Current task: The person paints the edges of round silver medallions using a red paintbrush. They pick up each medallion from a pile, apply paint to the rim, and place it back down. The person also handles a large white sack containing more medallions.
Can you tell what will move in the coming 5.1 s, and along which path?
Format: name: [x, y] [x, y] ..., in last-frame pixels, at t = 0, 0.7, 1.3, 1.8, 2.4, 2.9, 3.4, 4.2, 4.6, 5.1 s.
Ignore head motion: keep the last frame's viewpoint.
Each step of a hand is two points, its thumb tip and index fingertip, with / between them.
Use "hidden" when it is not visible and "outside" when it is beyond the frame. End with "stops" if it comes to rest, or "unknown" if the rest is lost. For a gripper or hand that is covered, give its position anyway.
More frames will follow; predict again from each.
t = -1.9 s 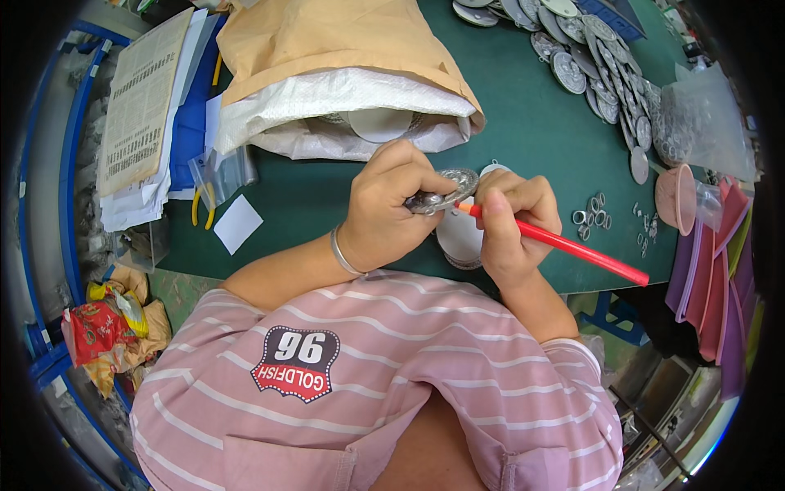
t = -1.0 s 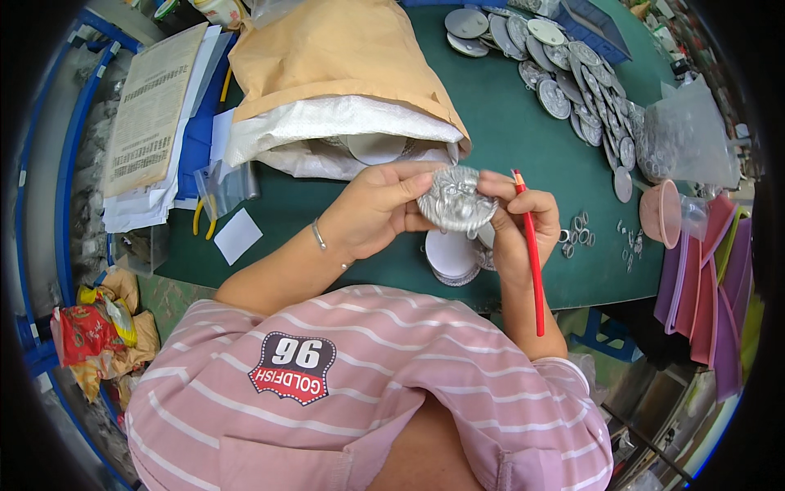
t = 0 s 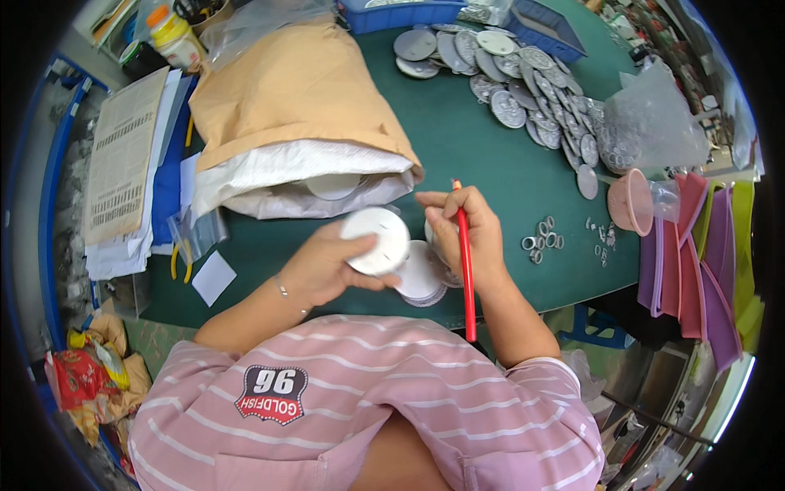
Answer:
red pencil-like paintbrush: [466, 261] [499, 147] [498, 204] [439, 268] [479, 225] [477, 209] [484, 279] [480, 270] [468, 285] [454, 288]
round silver medallion: [374, 241] [368, 226] [362, 211] [384, 239] hidden hidden hidden hidden hidden hidden
round silver medallion: hidden hidden [468, 184] [453, 184] [463, 186] [481, 165] [399, 233] [396, 225] [396, 235] [400, 242]
left hand: [374, 232]/[390, 227] [291, 137]/[293, 124] [366, 249]/[380, 203] [352, 232]/[386, 211] [292, 154]/[288, 127] [327, 174]/[325, 159] [398, 240]/[396, 204] [386, 232]/[388, 209] [385, 242]/[383, 229] [395, 251]/[397, 232]
right hand: [432, 211]/[447, 215] [509, 118]/[521, 115] [491, 171]/[503, 175] [408, 240]/[439, 241] [472, 186]/[496, 194] [480, 175]/[497, 175] [433, 231]/[470, 230] [444, 224]/[475, 213] [434, 239]/[472, 239] [424, 245]/[462, 247]

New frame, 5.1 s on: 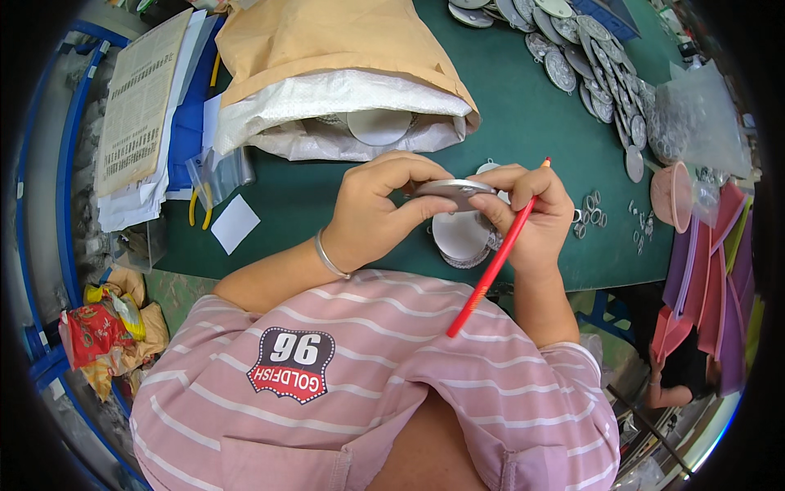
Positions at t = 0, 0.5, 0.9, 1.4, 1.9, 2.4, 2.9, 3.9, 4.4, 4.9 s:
red pencil-like paintbrush: [504, 250] [518, 247] [513, 251] [532, 229] [536, 240] [532, 241] [541, 249] [548, 93] [574, 178] [529, 254]
round silver medallion: [453, 191] [455, 191] [455, 193] [455, 170] [464, 173] [456, 171] [476, 175] [487, 176] [486, 167] [486, 167]
round silver medallion: [561, 71] [561, 71] [561, 71] [561, 71] [561, 71] [561, 71] [561, 71] [558, 67] [533, 101] [484, 171]
left hand: [440, 202]/[445, 181] [438, 206]/[448, 184] [446, 200]/[446, 154] [433, 160]/[449, 145] [424, 148]/[451, 143] [444, 171]/[448, 140] [456, 185]/[458, 139] [471, 233]/[489, 179] [455, 130]/[496, 172] [470, 199]/[478, 174]
right hand: [475, 198]/[516, 205] [481, 195]/[521, 194] [481, 200]/[522, 204] [511, 163]/[529, 170] [504, 173]/[529, 180] [519, 170]/[538, 180] [515, 178]/[544, 190] [549, 84]/[572, 87] [553, 115]/[582, 132] [513, 181]/[541, 195]

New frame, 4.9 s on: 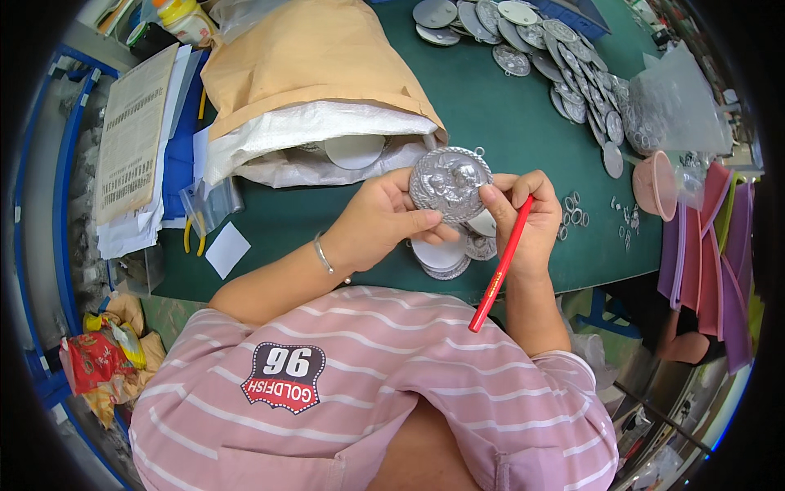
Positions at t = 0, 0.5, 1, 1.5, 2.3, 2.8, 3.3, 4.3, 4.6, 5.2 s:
red pencil-like paintbrush: [505, 259] [516, 276] [571, 247] [574, 227] [544, 241] [499, 251] [505, 248] [512, 243] [529, 233] [540, 219]
round silver medallion: [450, 184] [449, 205] [445, 205] [445, 199] [432, 195] [423, 200] [418, 202] [411, 195] [436, 174] [428, 172]
left hand: [442, 211]/[450, 187] [431, 215]/[438, 195] [421, 208]/[434, 190] [412, 201]/[434, 186] [410, 206]/[434, 190] [428, 211]/[418, 163] [420, 204]/[419, 188] [418, 202]/[414, 183] [373, 142]/[410, 149] [388, 143]/[428, 156]
right hand: [484, 190]/[512, 201] [521, 194]/[517, 194] [520, 195]/[515, 214] [507, 183]/[510, 211] [471, 195]/[477, 212] [446, 205]/[474, 202] [447, 208]/[483, 202] [453, 204]/[483, 197] [467, 192]/[502, 182] [482, 172]/[498, 169]

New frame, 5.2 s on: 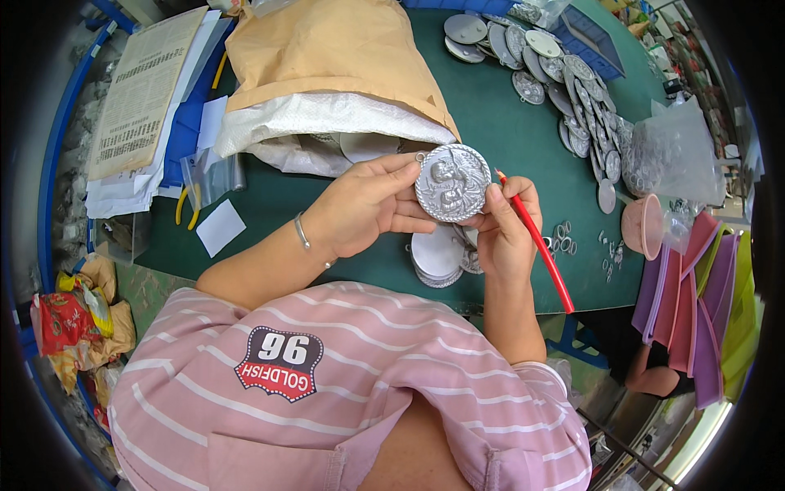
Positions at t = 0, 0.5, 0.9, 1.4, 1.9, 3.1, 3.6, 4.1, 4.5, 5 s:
red pencil-like paintbrush: [538, 242] [545, 256] [545, 257] [557, 162] [572, 155] [500, 277] [528, 263] [542, 251] [519, 270] [504, 268]
round silver medallion: [453, 183] [435, 204] hidden hidden hidden hidden hidden hidden hidden hidden
round silver medallion: hidden hidden hidden hidden [574, 102] [441, 208] [458, 199] [443, 202] [444, 204] [436, 196]
left hand: [409, 148]/[441, 167] [388, 139]/[452, 172] [354, 126]/[356, 103] [336, 113]/[332, 92] [385, 197]/[404, 188] [434, 214]/[441, 195] [413, 171]/[438, 224] [421, 204]/[421, 190] [416, 206]/[418, 196] [422, 203]/[426, 185]
right hand: [492, 190]/[506, 190] [513, 190]/[528, 201] [518, 193]/[530, 205] [567, 140]/[580, 138] [580, 130]/[583, 125] [462, 219]/[502, 234] [485, 200]/[519, 211] [492, 215]/[524, 200] [473, 216]/[514, 225] [460, 216]/[502, 224]

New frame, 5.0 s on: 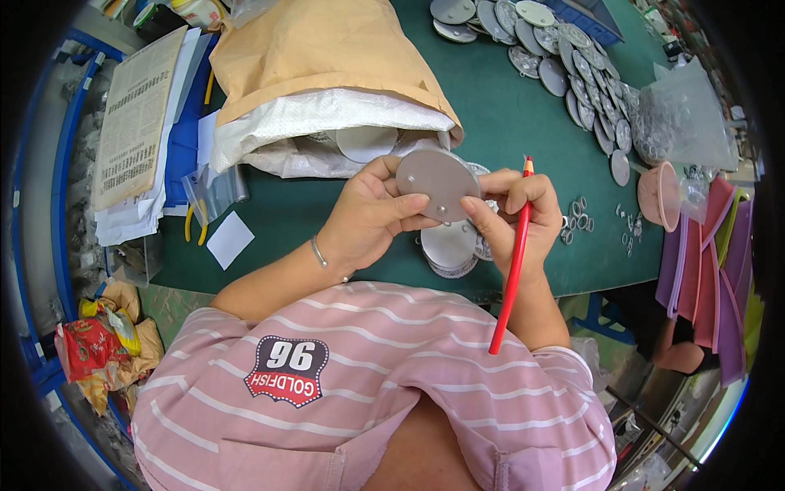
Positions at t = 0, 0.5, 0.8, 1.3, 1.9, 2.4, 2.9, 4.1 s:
red pencil-like paintbrush: [516, 255] [506, 261] [501, 260] [548, 255] [538, 246] [553, 243] [496, 256] [539, 240]
round silver medallion: [438, 185] [428, 197] [429, 198] [422, 198] [414, 202] [423, 201] [427, 200] [445, 188]
left hand: [425, 194]/[427, 175] [420, 200]/[425, 186] [420, 199]/[427, 186] [428, 208]/[419, 194] [429, 212]/[422, 198] [431, 212]/[425, 197] [429, 207]/[428, 184] [421, 199]/[422, 178]
right hand: [465, 204]/[510, 208] [457, 210]/[502, 221] [450, 207]/[495, 216] [521, 190]/[510, 176] [472, 196]/[479, 214] [500, 204]/[491, 212] [437, 207]/[476, 206] [485, 194]/[510, 184]

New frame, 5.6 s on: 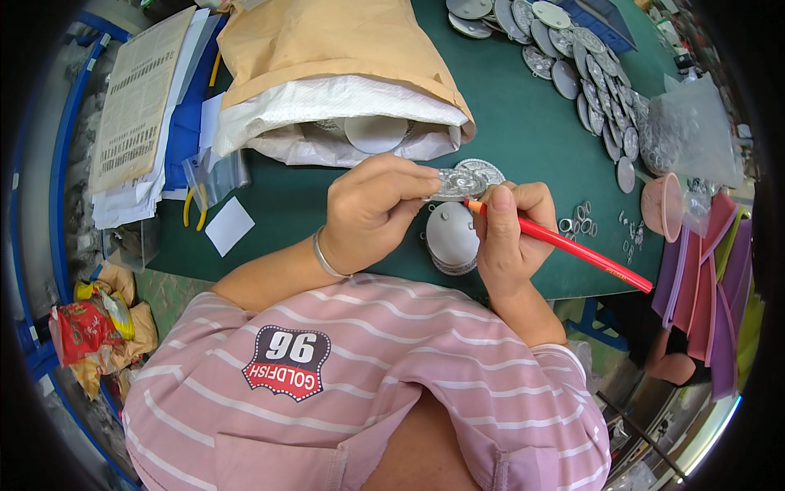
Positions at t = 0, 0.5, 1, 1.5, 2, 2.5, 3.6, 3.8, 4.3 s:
red pencil-like paintbrush: [558, 242] [556, 247] [570, 233] [560, 231] [568, 238] [585, 218] [623, 224] [564, 238] [528, 250]
round silver medallion: [451, 184] [443, 184] [440, 181] [473, 163] [435, 206] hidden hidden hidden hidden
round silver medallion: [626, 174] [626, 174] [626, 174] [626, 174] [626, 174] [626, 174] [538, 175] [466, 182] [465, 176]
large tan and white sack: [339, 72] [339, 72] [339, 72] [339, 72] [339, 72] [348, 57] stops
left hand: [420, 192]/[436, 181] [420, 195]/[430, 191] [415, 193]/[418, 195] [406, 148]/[442, 175] [390, 130]/[459, 157] [339, 52]/[333, 40] [483, 200]/[487, 162] [460, 188]/[463, 149] [449, 183]/[456, 154]
right hand: [493, 195]/[497, 209] [487, 199]/[492, 213] [531, 172]/[503, 178] [516, 169]/[530, 179] [531, 176]/[543, 187] [585, 169]/[593, 183] [572, 170]/[595, 179] [508, 180]/[542, 190] [486, 193]/[525, 209]

